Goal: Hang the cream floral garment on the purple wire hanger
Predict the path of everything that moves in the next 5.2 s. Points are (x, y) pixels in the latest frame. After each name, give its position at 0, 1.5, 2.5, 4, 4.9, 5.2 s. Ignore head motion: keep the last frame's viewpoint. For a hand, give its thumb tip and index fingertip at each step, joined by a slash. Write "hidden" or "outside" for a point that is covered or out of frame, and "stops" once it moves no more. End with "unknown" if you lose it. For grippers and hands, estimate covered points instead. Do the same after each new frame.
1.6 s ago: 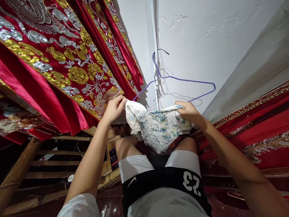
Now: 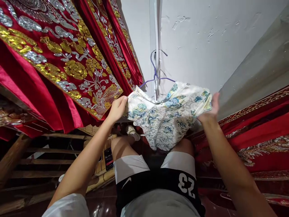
cream floral garment: (166, 118) (147, 108) (151, 117) (157, 111) (158, 111) (165, 116)
purple wire hanger: (157, 82) (160, 74) (159, 84) stops
left hand: (127, 96)/(125, 105) (136, 123)/(138, 118) (152, 140)/(146, 133) (162, 130)/(164, 128) unknown
right hand: (211, 89)/(199, 92) (181, 95)/(185, 84) (163, 137)/(166, 147) (165, 93)/(163, 102) (160, 126)/(162, 133) (165, 131)/(167, 139)

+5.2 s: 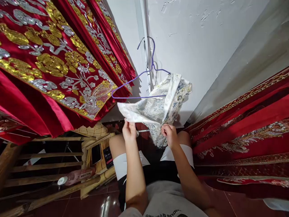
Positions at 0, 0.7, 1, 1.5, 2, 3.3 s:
cream floral garment: (160, 111) (156, 142) (154, 137) (153, 122) (152, 119) (152, 111)
purple wire hanger: (151, 78) (151, 78) (151, 78) (151, 78) (158, 79) (152, 74)
left hand: (127, 117)/(130, 118) (156, 125)/(158, 126) (148, 130)/(151, 131) (133, 131)/(128, 137) (130, 95)/(128, 101) unknown

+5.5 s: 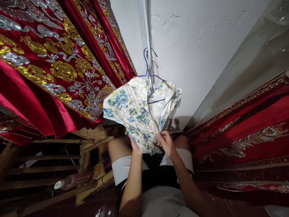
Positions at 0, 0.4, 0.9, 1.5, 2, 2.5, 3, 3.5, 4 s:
cream floral garment: (144, 113) (143, 113) (156, 111) (152, 106) (151, 111) (156, 113) (157, 127) (153, 139) (150, 124)
left hand: (150, 133)/(151, 129) (146, 135)/(137, 130) (157, 139)/(157, 141) (158, 127)/(159, 125) (140, 88)/(140, 89) (124, 116)/(125, 116) (141, 123)/(143, 126) (150, 127)/(152, 120) (133, 133)/(131, 136)
right hand: (157, 133)/(160, 137) (158, 134)/(159, 142) (156, 127)/(155, 133) (152, 91)/(153, 99) (150, 101)/(152, 107) (154, 125)/(155, 132) (158, 134)/(162, 142) (156, 121)/(148, 129) unknown

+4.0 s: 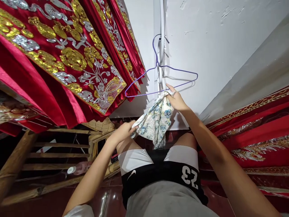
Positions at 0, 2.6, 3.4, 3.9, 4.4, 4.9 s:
cream floral garment: (157, 119) (139, 132) (156, 102) (160, 109) (159, 110) (157, 110)
purple wire hanger: (159, 75) hidden (179, 62) (168, 73) stops

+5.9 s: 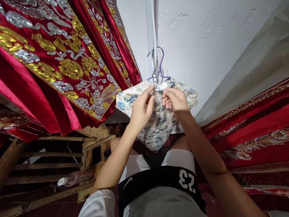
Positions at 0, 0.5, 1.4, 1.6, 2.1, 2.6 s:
cream floral garment: (157, 113) (148, 109) (166, 140) (161, 141) (158, 122) (156, 128)
left hand: (157, 100)/(159, 95) (107, 91)/(110, 96) (172, 139)/(175, 130) (162, 133)/(160, 120) (147, 134)/(139, 140) (135, 130)/(131, 131)
right hand: (163, 87)/(163, 98) (160, 113)/(164, 122) (176, 122)/(165, 132) (163, 127)/(160, 134) (162, 95)/(161, 94) (173, 107)/(173, 109)

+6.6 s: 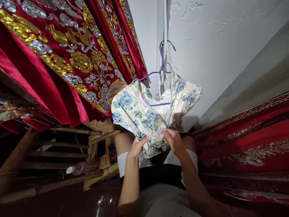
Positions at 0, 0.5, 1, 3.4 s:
cream floral garment: (153, 116) (155, 113) (164, 108) hidden
left hand: (149, 135)/(147, 127) (139, 131)/(132, 130) (163, 136)/(163, 140) (157, 125)/(165, 125)
right hand: (163, 131)/(167, 141) (161, 135)/(161, 143) (166, 117)/(166, 123) unknown

